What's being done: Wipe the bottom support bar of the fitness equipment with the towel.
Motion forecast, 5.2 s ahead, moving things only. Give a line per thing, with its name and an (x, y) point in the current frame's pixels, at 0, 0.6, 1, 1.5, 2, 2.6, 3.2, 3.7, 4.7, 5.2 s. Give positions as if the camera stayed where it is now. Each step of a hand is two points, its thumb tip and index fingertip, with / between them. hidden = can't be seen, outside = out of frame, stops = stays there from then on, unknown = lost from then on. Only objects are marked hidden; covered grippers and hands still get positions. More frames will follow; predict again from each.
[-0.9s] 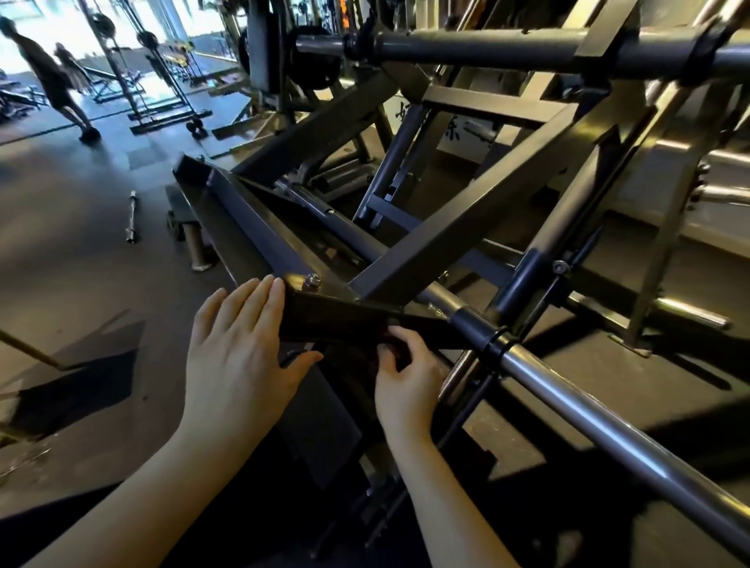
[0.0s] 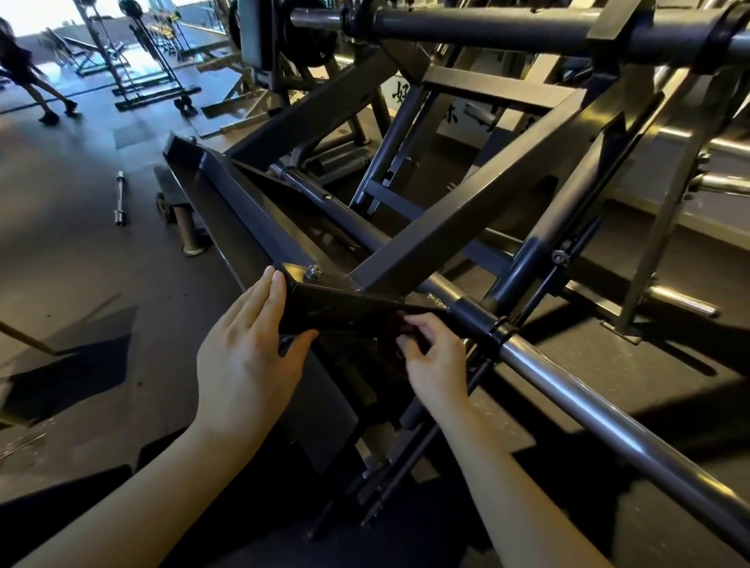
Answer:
dark maroon towel: (401, 340) (406, 333) (396, 335) (347, 326) (323, 318) (366, 327) (417, 341) (498, 325) (491, 306) (496, 317)
left hand: (301, 334)/(271, 277) (301, 342)/(274, 278) (298, 342)/(276, 279) (290, 344)/(277, 279) (270, 330)/(277, 274) (260, 327)/(278, 275) (271, 332)/(276, 274) (391, 331)/(400, 293) (490, 327)/(478, 329) (486, 329)/(475, 329)
right hand: (402, 340)/(400, 322) (410, 328)/(411, 315) (393, 330)/(393, 317) (348, 324)/(350, 309) (317, 325)/(319, 312) (361, 320)/(364, 318) (414, 330)/(417, 322) (496, 310)/(491, 299) (481, 311)/(486, 301) (475, 318)/(478, 300)

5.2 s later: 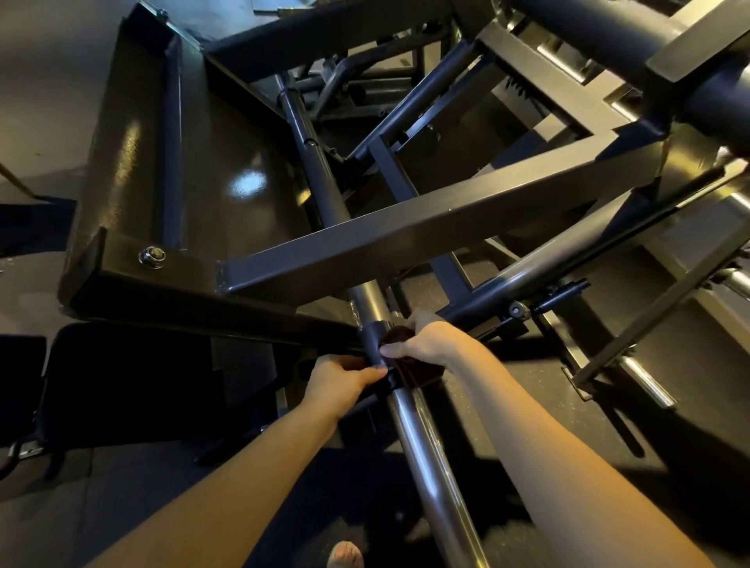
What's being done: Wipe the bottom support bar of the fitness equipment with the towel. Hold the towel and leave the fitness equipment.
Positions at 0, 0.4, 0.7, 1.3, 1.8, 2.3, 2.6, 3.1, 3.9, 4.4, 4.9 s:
dark maroon towel: (408, 355) (405, 347) (399, 338) (428, 349) (150, 458) outside outside outside outside outside outside
left hand: (382, 368)/(375, 361) (386, 366)/(379, 359) (383, 369)/(377, 358) (369, 372)/(368, 361) (148, 469)/(142, 457) outside outside outside outside outside outside
right hand: (381, 349)/(403, 327) (383, 336)/(406, 327) (376, 346)/(407, 324) (415, 310)/(433, 306) (145, 429)/(166, 420) outside outside outside outside outside outside

